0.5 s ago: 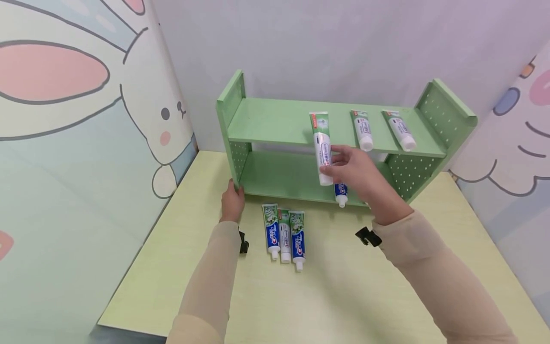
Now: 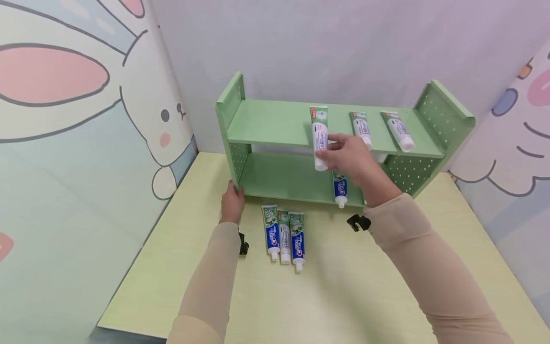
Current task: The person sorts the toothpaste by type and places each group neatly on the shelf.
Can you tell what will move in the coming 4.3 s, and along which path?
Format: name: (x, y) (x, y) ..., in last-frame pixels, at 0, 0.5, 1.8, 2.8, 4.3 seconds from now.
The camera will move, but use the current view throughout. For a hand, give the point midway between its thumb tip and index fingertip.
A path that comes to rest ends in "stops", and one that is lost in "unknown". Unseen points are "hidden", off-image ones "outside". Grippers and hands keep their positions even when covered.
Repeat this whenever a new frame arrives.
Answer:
right hand: (324, 143) (325, 137) (320, 136) (324, 131) (330, 157)

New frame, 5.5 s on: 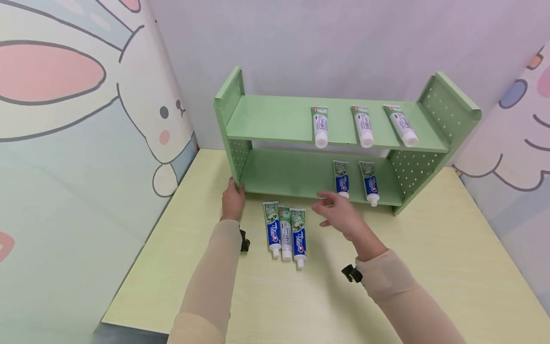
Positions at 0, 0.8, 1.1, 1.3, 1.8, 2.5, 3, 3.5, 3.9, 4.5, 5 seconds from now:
blue and green toothpaste tube: (298, 238) (298, 238) (298, 238) (298, 238) (298, 238) (299, 237) (299, 238) (301, 237) (303, 238) (303, 231) (305, 218)
right hand: (317, 201) (308, 223) (306, 229) (306, 234) (303, 242) (301, 244) (301, 245) (303, 244) (306, 244) (306, 237) (309, 223)

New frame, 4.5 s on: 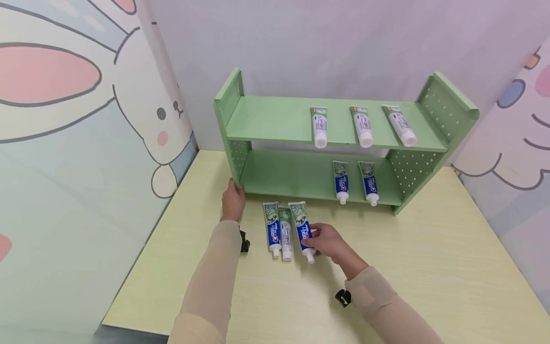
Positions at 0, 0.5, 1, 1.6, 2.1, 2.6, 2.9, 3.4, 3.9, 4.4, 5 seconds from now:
blue and green toothpaste tube: (302, 231) (305, 218) (309, 204) (311, 194) (312, 188) (313, 184) stops
right hand: (306, 237) (309, 224) (312, 209) (314, 198) (315, 191) (317, 187) (316, 186) (316, 184) stops

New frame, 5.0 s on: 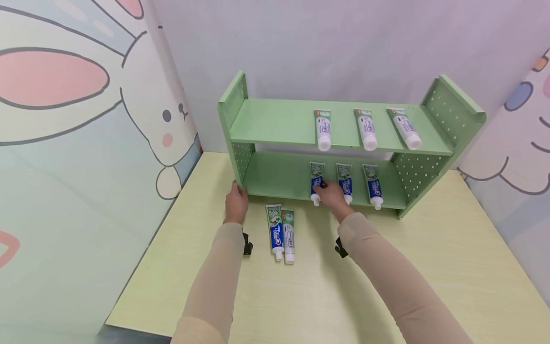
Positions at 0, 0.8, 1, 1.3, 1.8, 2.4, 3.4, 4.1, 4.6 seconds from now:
right hand: (322, 183) (322, 190) (321, 193) (321, 199) (319, 213) (311, 226) (296, 241) (291, 246) (288, 247)

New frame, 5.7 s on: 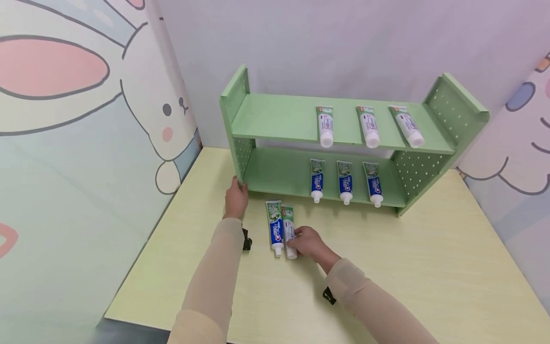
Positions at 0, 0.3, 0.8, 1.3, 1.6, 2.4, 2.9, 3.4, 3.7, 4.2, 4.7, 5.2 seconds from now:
white and green toothpaste tube: (290, 232) (290, 233) (291, 232) (291, 229) (289, 226) (286, 217) (284, 205) (282, 194) (280, 184) (280, 160) (281, 144) (282, 135)
right hand: (291, 242) (291, 241) (293, 242) (294, 240) (293, 237) (289, 228) (288, 217) (286, 206) (285, 197) (283, 171) (281, 153) (280, 141)

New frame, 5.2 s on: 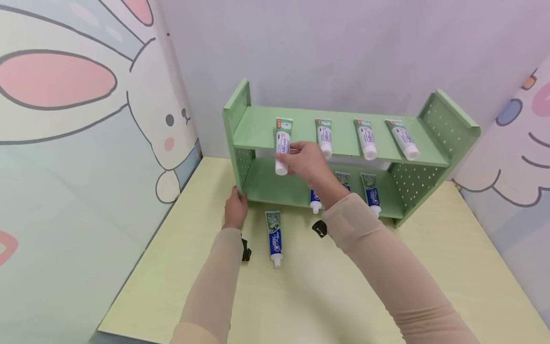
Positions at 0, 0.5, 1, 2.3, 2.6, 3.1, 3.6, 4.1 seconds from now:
white and green toothpaste tube: (283, 145) (282, 138) stops
right hand: (281, 151) (281, 142) (283, 138) (282, 134) (286, 130) (290, 133) (288, 143) (289, 155)

